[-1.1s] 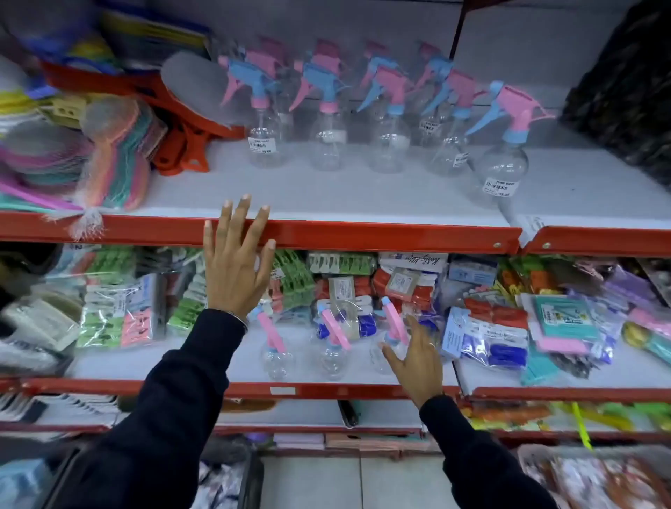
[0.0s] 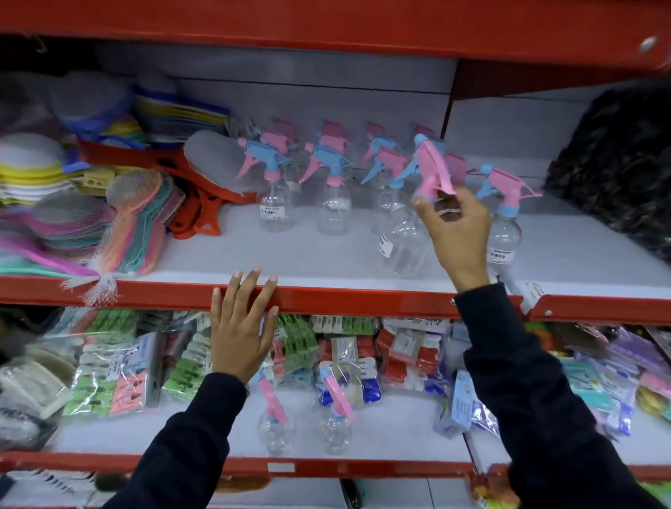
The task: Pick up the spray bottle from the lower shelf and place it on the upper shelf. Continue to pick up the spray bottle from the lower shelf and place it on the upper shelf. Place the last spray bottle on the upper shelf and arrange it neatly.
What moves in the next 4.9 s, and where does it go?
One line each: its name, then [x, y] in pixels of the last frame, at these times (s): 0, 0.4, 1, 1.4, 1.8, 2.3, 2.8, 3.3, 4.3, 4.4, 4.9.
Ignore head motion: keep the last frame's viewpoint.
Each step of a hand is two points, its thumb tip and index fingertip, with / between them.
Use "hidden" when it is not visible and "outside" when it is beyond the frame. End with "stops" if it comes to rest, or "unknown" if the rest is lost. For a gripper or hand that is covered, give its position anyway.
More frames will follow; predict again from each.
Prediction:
clear spray bottle with pink and blue head: [416, 212] [400, 223] stops
clear spray bottle with pink and blue head: [337, 417] [337, 417] [337, 417] [337, 417] [334, 416] [351, 300] [322, 213] stops
clear spray bottle with pink and blue head: [276, 420] [276, 420] [276, 420] [276, 420] [276, 420] [276, 420] [276, 420] [276, 420] [276, 419] [276, 420] [259, 313]
left hand: [271, 304]/[269, 274] [272, 303]/[270, 274] [271, 303]/[268, 274] [262, 302]/[260, 273] [260, 301]/[260, 272] [261, 300]/[261, 271] [260, 301]/[261, 270] [261, 301]/[262, 271] [207, 296]/[205, 267] stops
right hand: [415, 197]/[430, 192] [396, 209]/[408, 201] [407, 216]/[418, 201] [351, 377]/[355, 355] [325, 423]/[336, 407] [343, 304]/[360, 281] [310, 198]/[328, 196] [316, 207]/[333, 203] [257, 433]/[278, 400] [266, 428]/[271, 413] [245, 322]/[259, 294]

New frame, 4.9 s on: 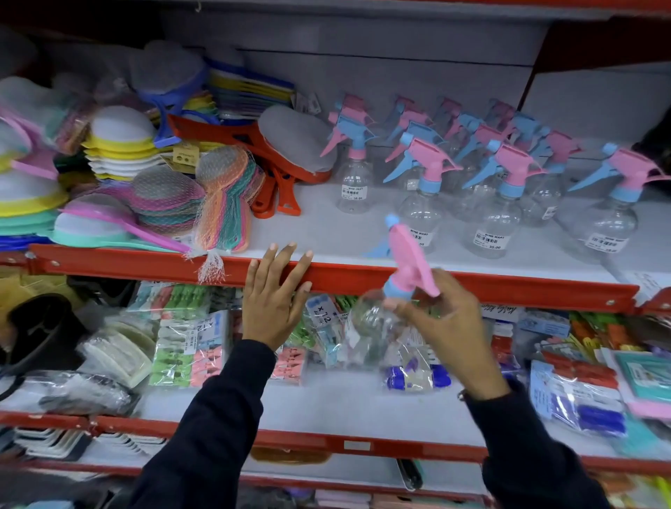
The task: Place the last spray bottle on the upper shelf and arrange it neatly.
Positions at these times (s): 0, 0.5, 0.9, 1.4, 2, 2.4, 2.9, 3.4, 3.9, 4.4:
clear spray bottle with pink and blue head: [392, 296] [357, 191] [348, 196] stops
clear spray bottle with pink and blue head: [616, 207] [616, 207] [616, 207] [616, 207] [616, 207] [616, 207] [616, 207] [616, 207] [616, 210] [586, 215]
left hand: [306, 276]/[305, 248] [305, 276]/[305, 248] [305, 278]/[306, 250] [308, 263]/[304, 238] [334, 234]/[321, 201] [422, 243]/[401, 203] [460, 229]/[449, 193] [503, 254]/[474, 211] [606, 248]/[584, 207] [595, 253]/[569, 211]
right hand: [386, 304]/[395, 277] [348, 180]/[362, 174] [344, 187]/[360, 179] [368, 202]/[375, 193] [379, 217]/[370, 218] [456, 204]/[440, 217] [537, 209]/[516, 199] [558, 207]/[520, 226] outside/[657, 213] [665, 199]/[609, 226]

